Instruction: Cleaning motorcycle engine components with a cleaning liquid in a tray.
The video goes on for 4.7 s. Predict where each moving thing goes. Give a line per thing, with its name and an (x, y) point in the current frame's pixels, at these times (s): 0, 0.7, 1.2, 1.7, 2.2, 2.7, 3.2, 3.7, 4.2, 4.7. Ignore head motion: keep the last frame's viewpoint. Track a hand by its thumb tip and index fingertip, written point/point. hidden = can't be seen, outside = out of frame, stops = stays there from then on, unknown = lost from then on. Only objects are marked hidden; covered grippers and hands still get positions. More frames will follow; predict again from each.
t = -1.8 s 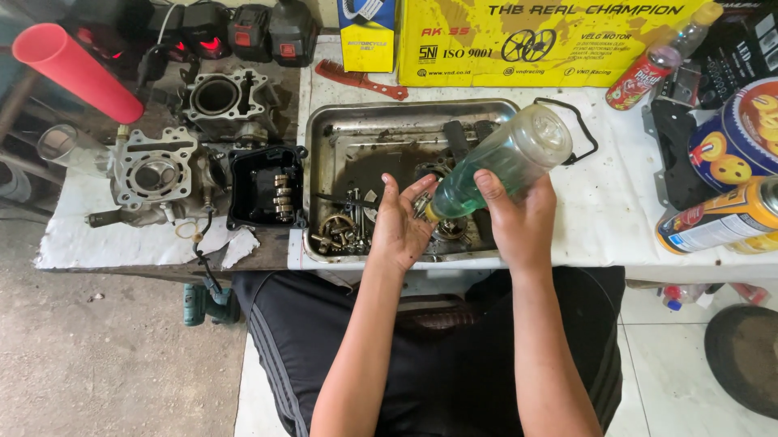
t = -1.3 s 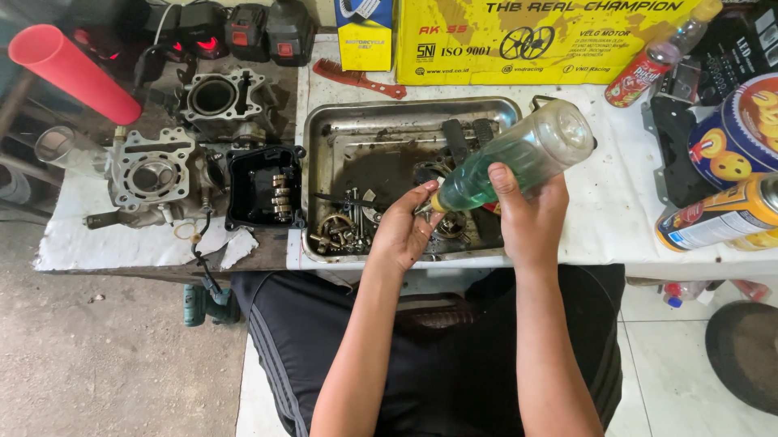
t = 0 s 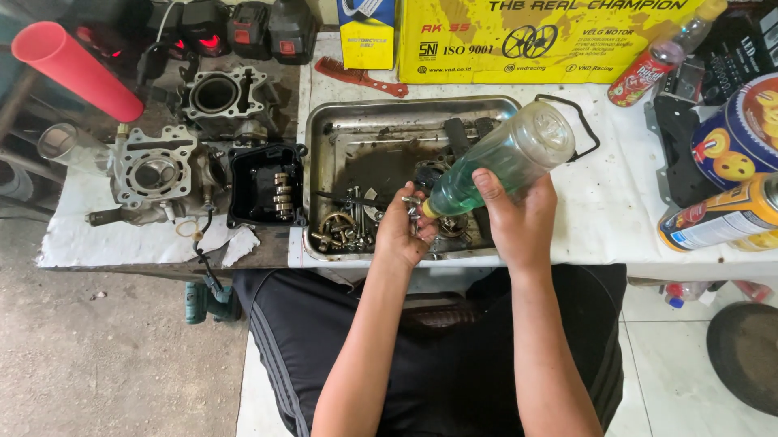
left hand: (406, 179)/(419, 192) (404, 192)/(416, 183) (411, 190)/(428, 182) (414, 188)/(432, 181) (412, 187)/(435, 185) (406, 189)/(433, 191) (395, 186)/(418, 185) (397, 185)/(419, 182) (397, 185)/(420, 183) (412, 192)/(425, 190)
right hand: (468, 176)/(497, 148) (473, 174)/(502, 149) (474, 173)/(507, 148) (469, 176)/(504, 147) (469, 175)/(499, 150) (472, 173)/(504, 149) (478, 174)/(508, 151) (472, 176)/(504, 152) (473, 177)/(506, 152) (501, 152)/(522, 145)

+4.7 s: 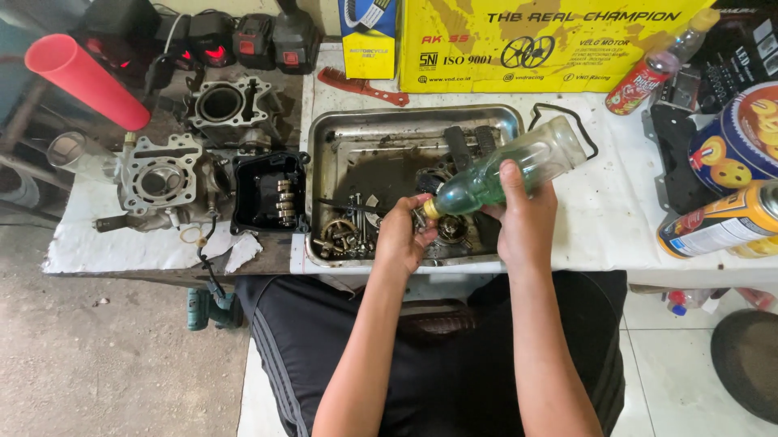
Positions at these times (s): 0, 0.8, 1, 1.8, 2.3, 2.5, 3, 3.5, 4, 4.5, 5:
plastic bottle of green liquid with yellow cap: (506, 170) (518, 173) stops
bunch of small shiny steel pins: (419, 218) (411, 198) hidden hidden hidden (261, 212) stops
metal rocker arms: (338, 237) (338, 237) (338, 237) (338, 237) (338, 237) hidden hidden hidden (337, 202) (330, 190) (325, 207)
left hand: (414, 197)/(427, 195) (427, 203)/(417, 211) (363, 191)/(352, 198) (256, 190)/(247, 190) (317, 188)/(312, 184) (347, 228)/(341, 212) (346, 239)/(347, 229) (341, 233)/(345, 230) (339, 205)/(339, 203) (318, 188)/(326, 174) (321, 185)/(327, 182)
right hand: (501, 157)/(522, 150) (551, 154)/(523, 173) (549, 155)/(523, 168) (547, 151)/(522, 164) stops

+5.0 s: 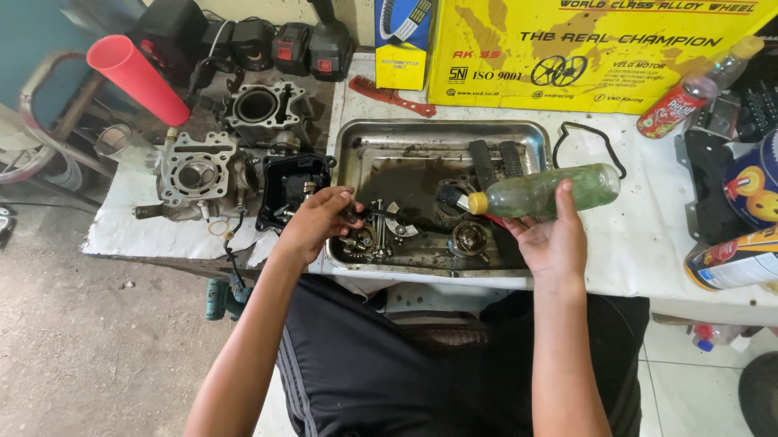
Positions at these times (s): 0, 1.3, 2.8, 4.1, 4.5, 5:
plastic bottle of green liquid with yellow cap: (545, 193) (544, 191) (545, 186) (538, 178) (521, 183) (519, 184)
metal rocker arms: (349, 214) hidden (439, 203) (443, 207) stops
left hand: (346, 193)/(351, 190) (370, 241)/(350, 241) (414, 177)/(435, 179) (418, 177)/(444, 182) stops
right hand: (574, 172)/(552, 182) (573, 172)/(549, 182) (549, 169)/(564, 168) (505, 183)/(539, 166) (487, 195)/(518, 175) (487, 194)/(517, 176)

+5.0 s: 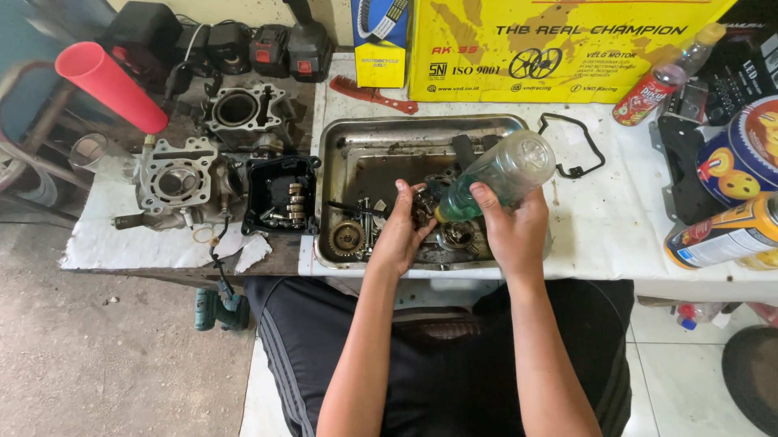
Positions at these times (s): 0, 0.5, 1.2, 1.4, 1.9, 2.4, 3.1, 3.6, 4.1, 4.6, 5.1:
metal rocker arms: (423, 206) (428, 208) (431, 210) (431, 214) (417, 215) stops
left hand: (395, 174)/(425, 178) (407, 178)/(432, 184) (419, 182)/(435, 192) (426, 192)/(430, 195) (412, 198)/(412, 196) (411, 200)/(416, 188) (415, 199)/(419, 193) (417, 203)/(424, 194) (412, 197)/(418, 196) stops

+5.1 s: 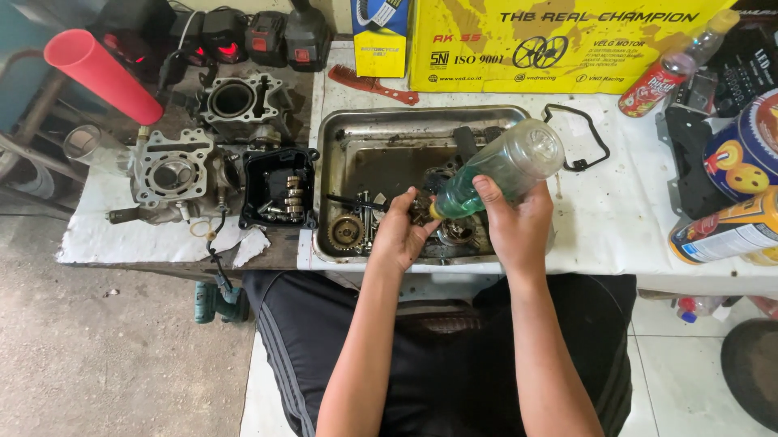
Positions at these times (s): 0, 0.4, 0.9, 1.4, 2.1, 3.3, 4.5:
plastic bottle of green liquid with yellow cap: (498, 170) (502, 168) (504, 168) (506, 167) (501, 176) (412, 183) (425, 178)
metal rocker arms: (419, 209) (419, 204) (422, 199) (420, 197) (376, 196) (258, 167) hidden
left hand: (409, 187)/(413, 193) (399, 179)/(416, 184) (420, 217)/(423, 178) (416, 195)/(418, 181) (396, 196)/(387, 185) (275, 177)/(266, 171) (276, 164)/(267, 161)
right hand: (472, 181)/(500, 157) (474, 180)/(503, 156) (477, 178)/(506, 157) (479, 174)/(508, 154) (511, 167)/(508, 163) (427, 168)/(414, 179) (440, 164)/(428, 174)

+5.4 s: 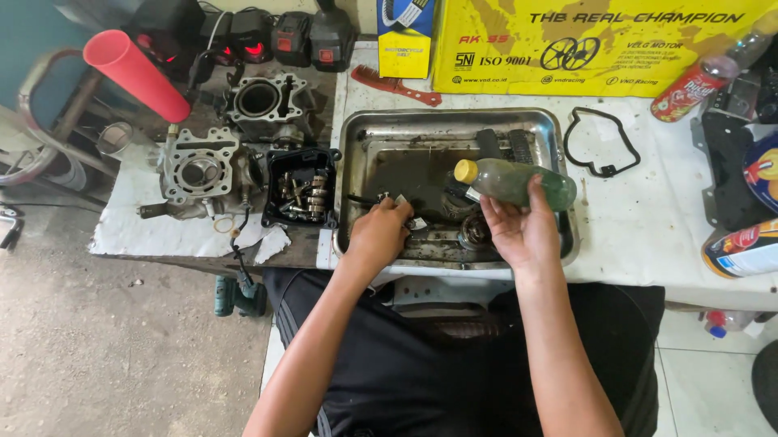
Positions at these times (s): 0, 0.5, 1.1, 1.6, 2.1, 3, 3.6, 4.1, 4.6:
bunch of steel bolts: (386, 230) (386, 230) (386, 230) (386, 230) (383, 227) (386, 218) stops
left hand: (405, 233)/(407, 219) (404, 225)/(401, 213) (373, 235)/(370, 238) (374, 248)/(393, 244) (376, 249)/(383, 245) (391, 248)/(382, 248) (396, 260)/(402, 255) (402, 259)/(403, 253) (403, 254)/(406, 255)

